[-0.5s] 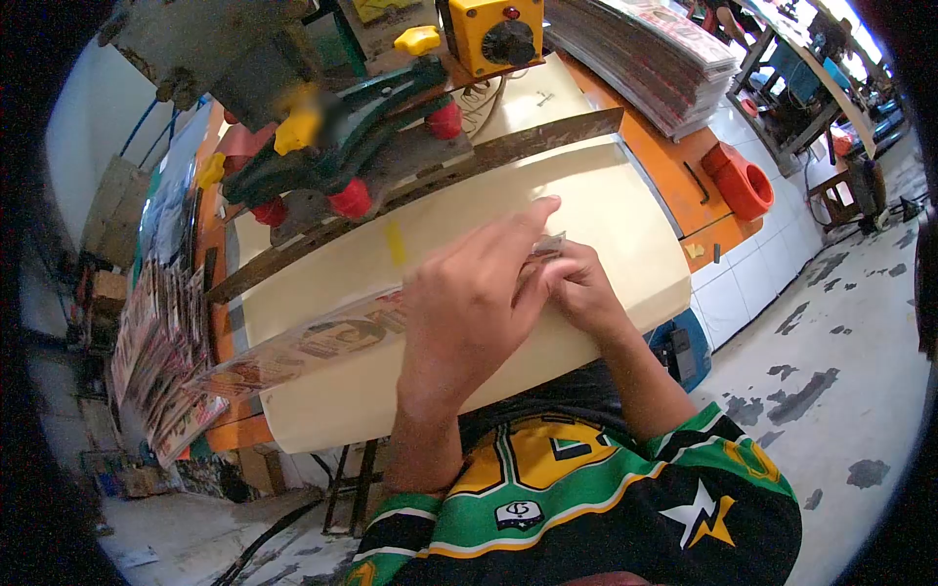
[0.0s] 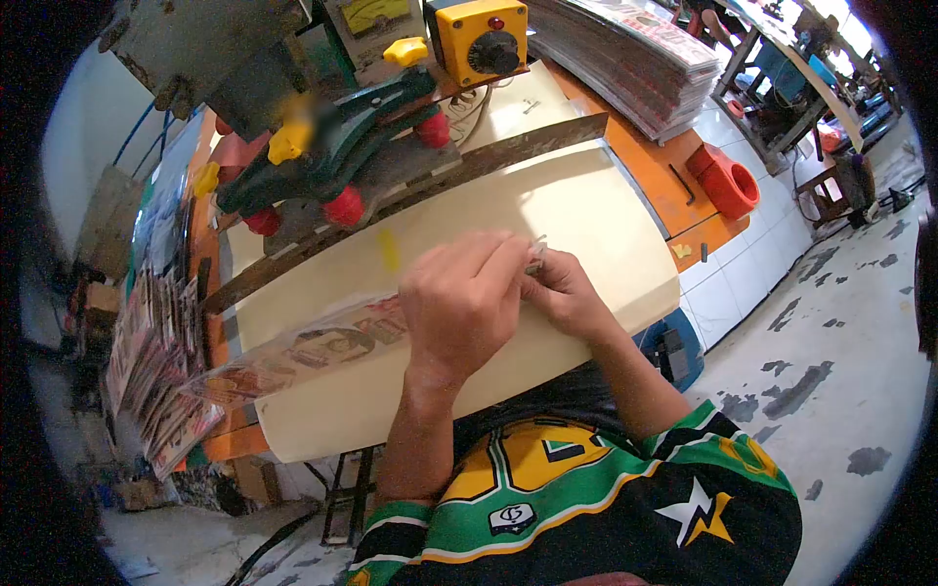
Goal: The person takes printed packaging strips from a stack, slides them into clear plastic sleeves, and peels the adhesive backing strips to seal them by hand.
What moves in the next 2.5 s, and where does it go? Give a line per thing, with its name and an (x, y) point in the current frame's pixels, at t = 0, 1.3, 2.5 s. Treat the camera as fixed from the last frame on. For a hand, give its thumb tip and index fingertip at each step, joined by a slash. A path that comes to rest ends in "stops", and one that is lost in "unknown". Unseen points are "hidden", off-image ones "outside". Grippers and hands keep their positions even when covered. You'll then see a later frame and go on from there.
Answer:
left hand: (519, 261)/(519, 250) (510, 267)/(496, 255) (508, 278)/(501, 280)
right hand: (510, 282)/(497, 269) (481, 317)/(475, 306) (479, 325)/(472, 301)

